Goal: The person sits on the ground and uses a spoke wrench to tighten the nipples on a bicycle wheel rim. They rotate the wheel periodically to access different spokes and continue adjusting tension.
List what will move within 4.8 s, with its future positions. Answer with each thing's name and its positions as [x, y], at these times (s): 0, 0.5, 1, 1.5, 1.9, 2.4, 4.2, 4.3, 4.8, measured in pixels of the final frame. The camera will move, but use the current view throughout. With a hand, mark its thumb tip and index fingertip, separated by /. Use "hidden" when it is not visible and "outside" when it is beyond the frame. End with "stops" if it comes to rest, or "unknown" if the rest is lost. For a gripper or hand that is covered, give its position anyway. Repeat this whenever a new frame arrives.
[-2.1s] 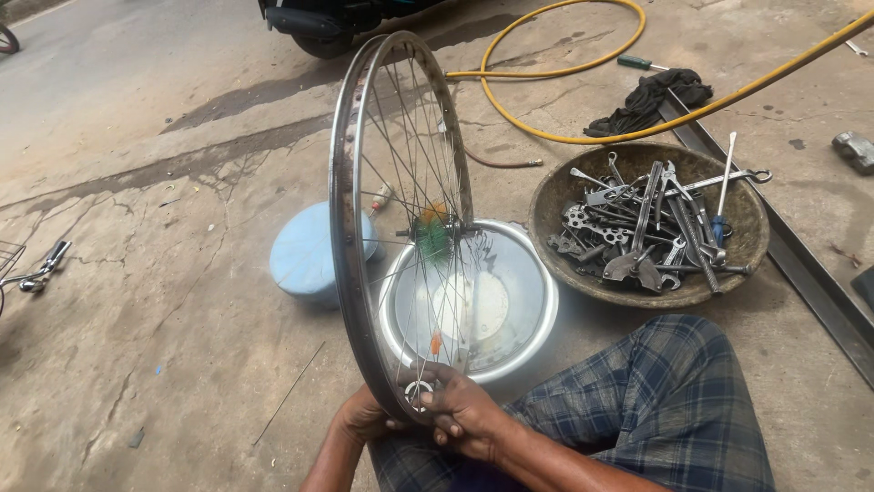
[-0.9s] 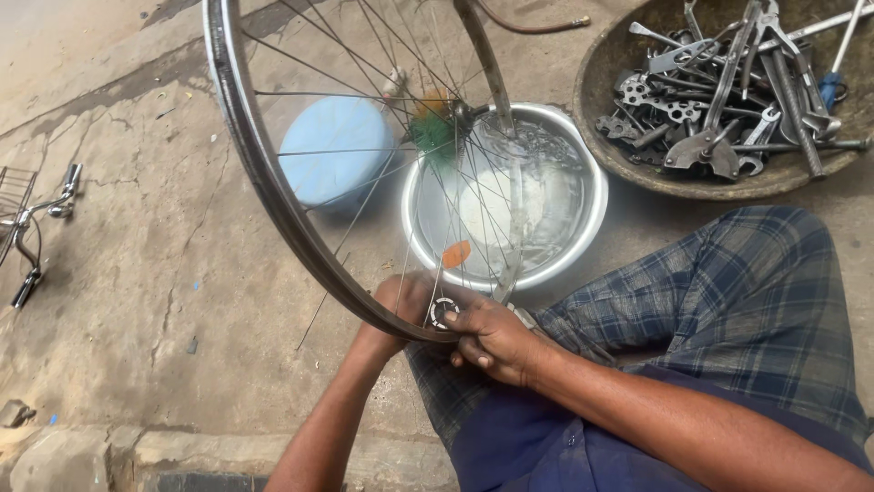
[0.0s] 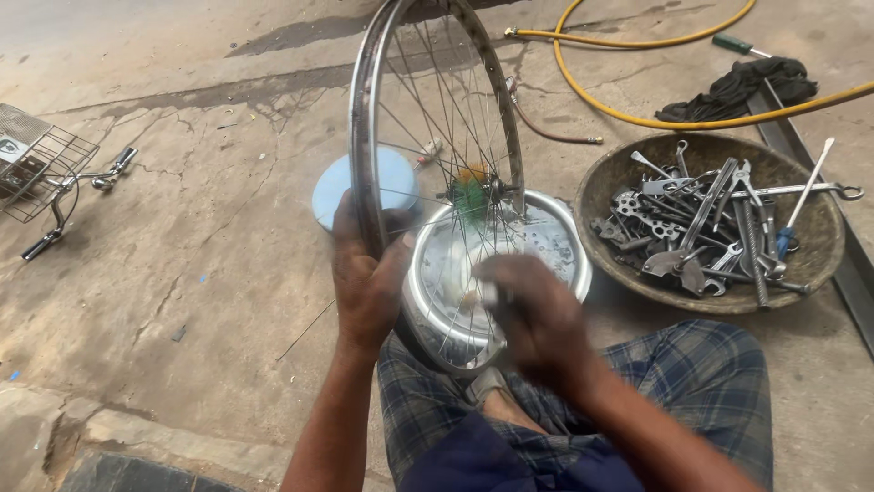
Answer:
spoked bicycle wheel: [440, 178] [457, 198] [424, 213] [412, 202] [424, 210] [412, 209] [452, 200] [455, 183] [450, 198]
small round metal spoke wrench: [488, 292] [337, 103] [314, 131] [487, 274] [449, 271] [506, 279] hidden hidden hidden
left hand: [403, 243]/[372, 194] [458, 265]/[455, 254] [510, 259]/[512, 236] [363, 143]/[327, 96] [393, 151]/[345, 76] [396, 159]/[343, 76] [389, 134]/[394, 141] [400, 147]/[403, 151] [376, 185]/[372, 182]
right hand: [474, 298]/[468, 282] [337, 116]/[357, 114] [338, 118]/[335, 113] [493, 288]/[487, 276] [463, 276]/[457, 271] [509, 247]/[509, 249] [336, 127]/[338, 109] [329, 132]/[334, 114] [349, 132]/[365, 113]

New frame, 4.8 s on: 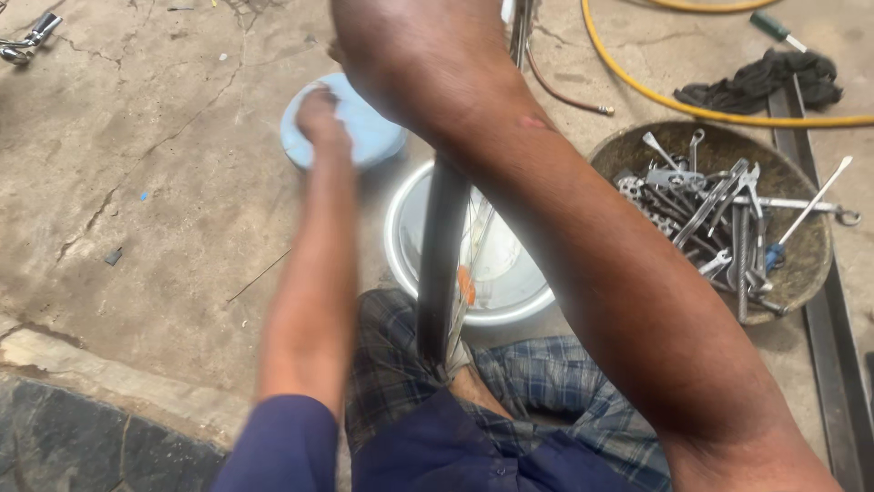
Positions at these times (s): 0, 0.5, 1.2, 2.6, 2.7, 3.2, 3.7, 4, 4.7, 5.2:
spoked bicycle wheel: [467, 171] [463, 180] [457, 193] [433, 174] [433, 174] [431, 156] [425, 154] [445, 159] [417, 156] [397, 208]
small round metal spoke wrench: hidden hidden [478, 335] [427, 315] [423, 317] [413, 327] [423, 341] [426, 338] [423, 338] [381, 323]
left hand: [364, 120]/[359, 114] [339, 154]/[302, 78] [380, 149]/[361, 73] [358, 141]/[317, 42] [349, 143]/[306, 47] [407, 306]/[422, 296] [425, 315]/[426, 310] [437, 315]/[424, 317] [421, 323]/[407, 317] [280, 273]/[280, 270]

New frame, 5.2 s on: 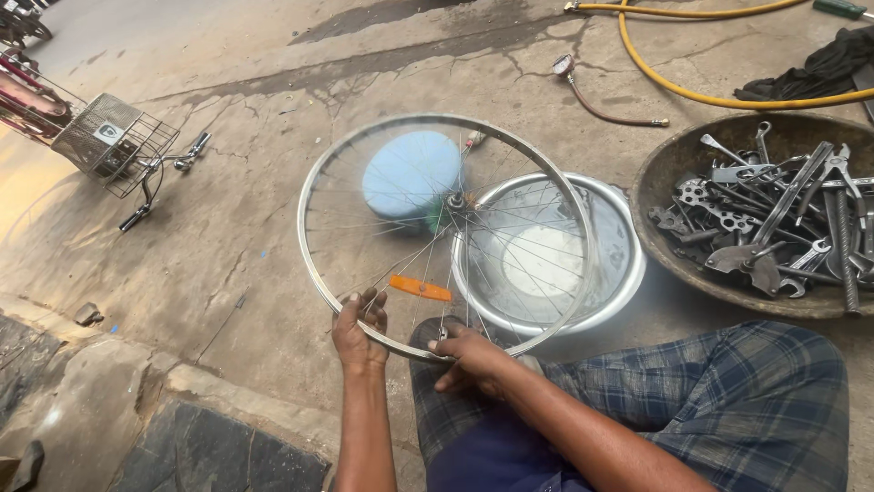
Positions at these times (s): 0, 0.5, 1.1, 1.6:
spoked bicycle wheel: [448, 232] [460, 237] [469, 247] [455, 268]
small round metal spoke wrench: [442, 335] [479, 331] [517, 327] hidden
left hand: [356, 294]/[356, 293] [433, 307]/[438, 307] [440, 326]/[416, 328] [420, 344]/[407, 326]
right hand: [436, 346]/[447, 330] [494, 313]/[501, 318] [510, 337]/[522, 315] [540, 377]/[551, 363]

